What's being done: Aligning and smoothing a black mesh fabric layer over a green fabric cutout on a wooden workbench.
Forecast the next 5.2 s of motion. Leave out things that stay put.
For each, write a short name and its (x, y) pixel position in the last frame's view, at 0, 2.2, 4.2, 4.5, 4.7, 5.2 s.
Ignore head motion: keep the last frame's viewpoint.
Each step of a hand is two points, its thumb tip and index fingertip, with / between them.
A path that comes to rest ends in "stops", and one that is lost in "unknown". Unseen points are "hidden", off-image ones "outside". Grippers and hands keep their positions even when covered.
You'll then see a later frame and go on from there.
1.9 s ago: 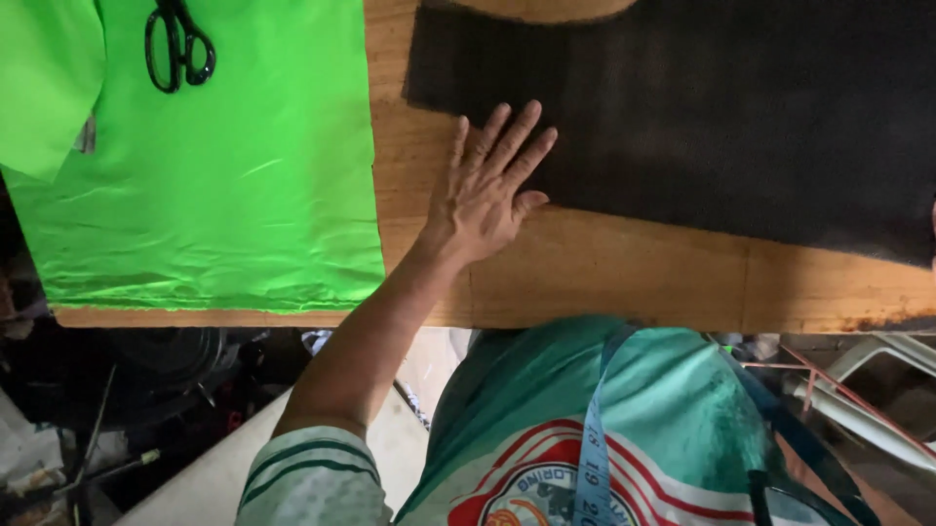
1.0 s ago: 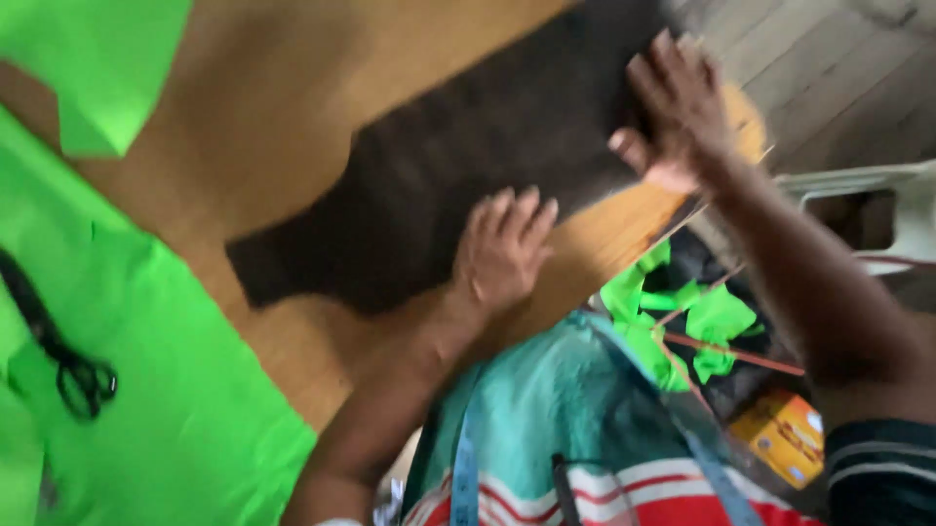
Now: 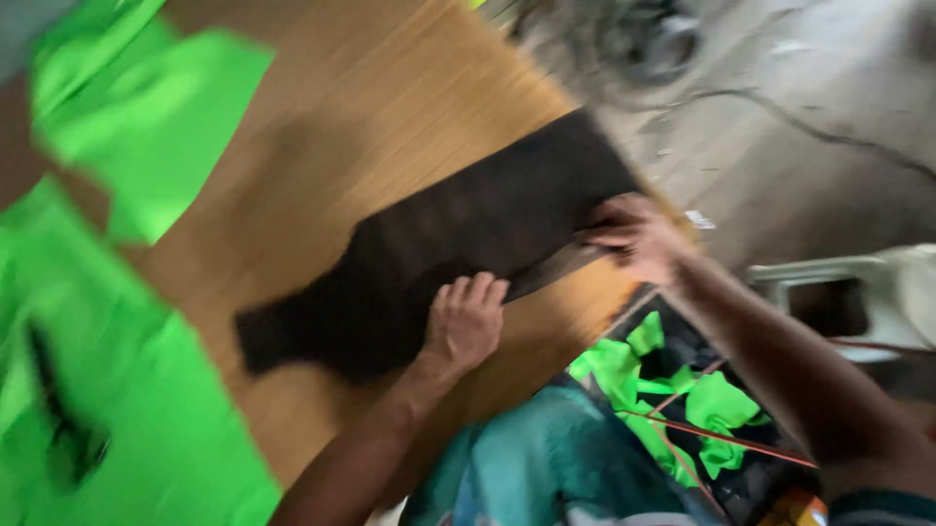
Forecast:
black mesh fabric cutout: (446, 241) hidden (478, 254) (471, 256) stops

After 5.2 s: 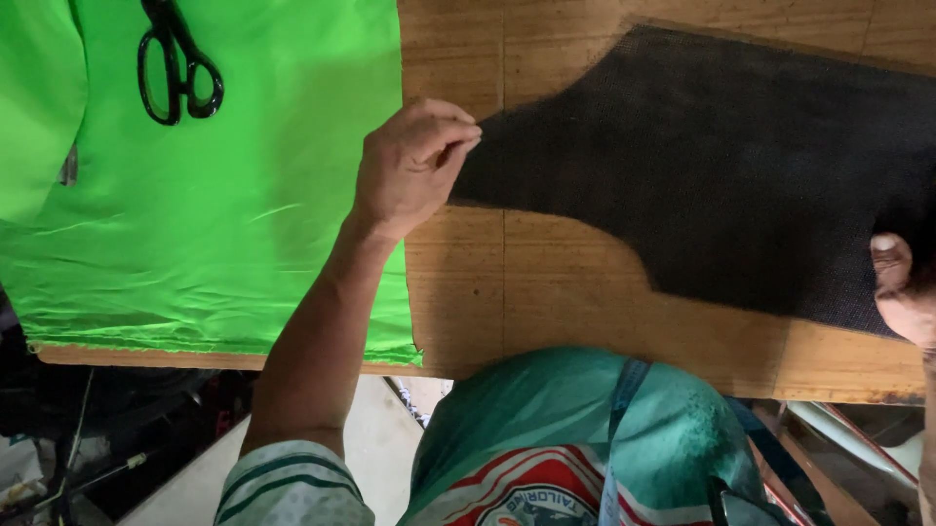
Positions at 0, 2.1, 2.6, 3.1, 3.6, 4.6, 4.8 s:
black mesh fabric cutout: (763, 181) (773, 148) (765, 141) stops
black tailor's scissors: (162, 22) (162, 22) (162, 22) (162, 22) outside outside outside
left hand: (475, 137)/(478, 136) (477, 177)/(464, 126) (454, 151)/(456, 111) (666, 197)/(689, 181) outside outside outside
right hand: (897, 227)/(868, 211) (910, 246)/(930, 201) (907, 201)/outside (910, 206)/outside (906, 220)/outside unknown

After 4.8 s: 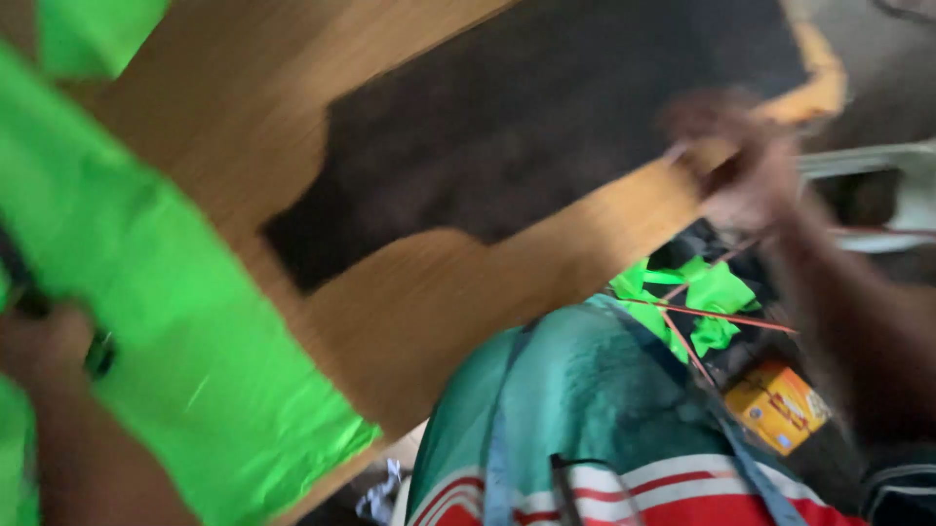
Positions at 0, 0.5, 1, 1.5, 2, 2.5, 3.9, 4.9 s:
black mesh fabric cutout: (519, 110) (519, 110) (519, 110) (519, 110) (519, 110) (519, 110) (512, 143) (509, 135)
black tailor's scissors: (29, 292) (113, 302) (579, 204) (650, 306) (603, 317) (604, 313) (552, 305) (534, 290)
left hand: (65, 303)/(48, 290) (107, 307)/(104, 272) (572, 190)/(550, 168) (479, 317)/(471, 292) (474, 286)/(461, 263) (439, 266)/(431, 249) (445, 243)/(457, 250) (442, 240)/(452, 251)
right hand: (688, 156)/(671, 139) (696, 207)/(681, 205) (605, 272)/(583, 218) (730, 341)/(703, 332) (703, 328)/(660, 338) (708, 327)/(655, 326) (634, 331)/(607, 343) (612, 309)/(590, 325)

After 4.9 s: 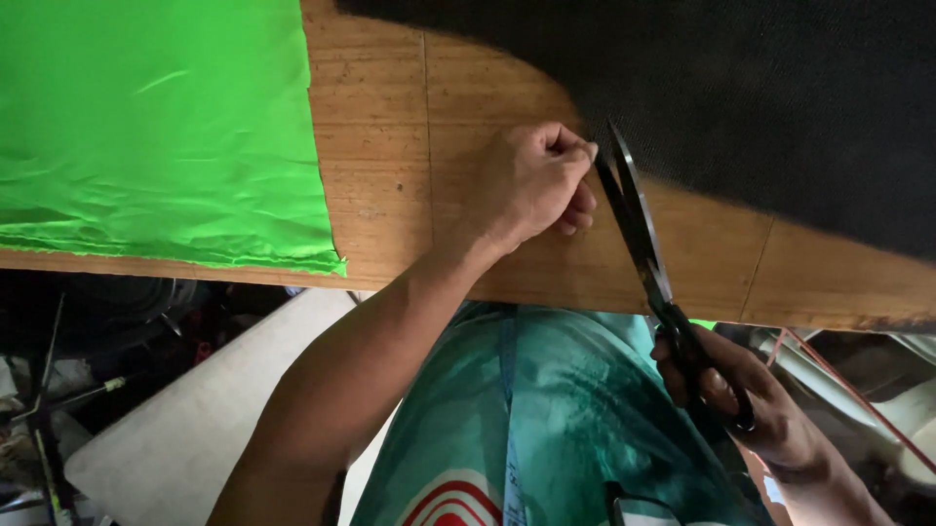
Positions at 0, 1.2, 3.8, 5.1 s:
black mesh fabric cutout: (753, 66) (777, 32) (860, 9) outside
black tailor's scissors: (668, 310) (696, 262) hidden outside
left hand: (595, 145)/(595, 168) (596, 137)/(602, 160) (649, 141)/(664, 120) outside
right hand: (712, 383)/(653, 358) (764, 307)/(702, 321) outside outside

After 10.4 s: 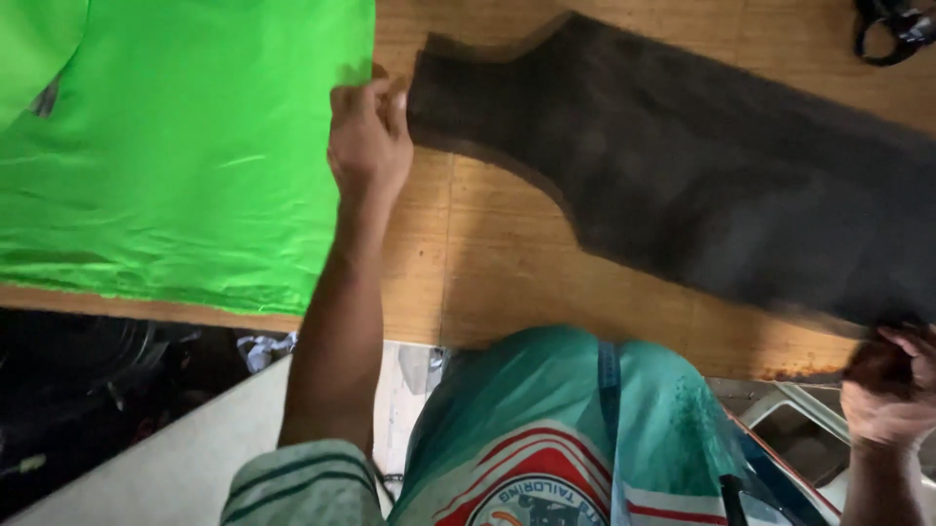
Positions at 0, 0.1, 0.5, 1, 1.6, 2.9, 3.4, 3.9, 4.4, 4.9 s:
left hand: (412, 102)/(399, 92) (426, 100)/(400, 100) (418, 94)/(403, 93) (415, 117)/(406, 98) (423, 115)/(396, 99) (413, 128)/(399, 113) (414, 136)/(442, 119) (425, 145)/(442, 130) (429, 145)/(444, 121) (568, 133)/(555, 73)
right hand: (878, 348)/(894, 347) (881, 330)/(901, 366) (897, 338)/(891, 361) (893, 339)/(908, 378) (890, 334)/(902, 359) (890, 330)/(884, 342) (898, 351)/(894, 348) unknown

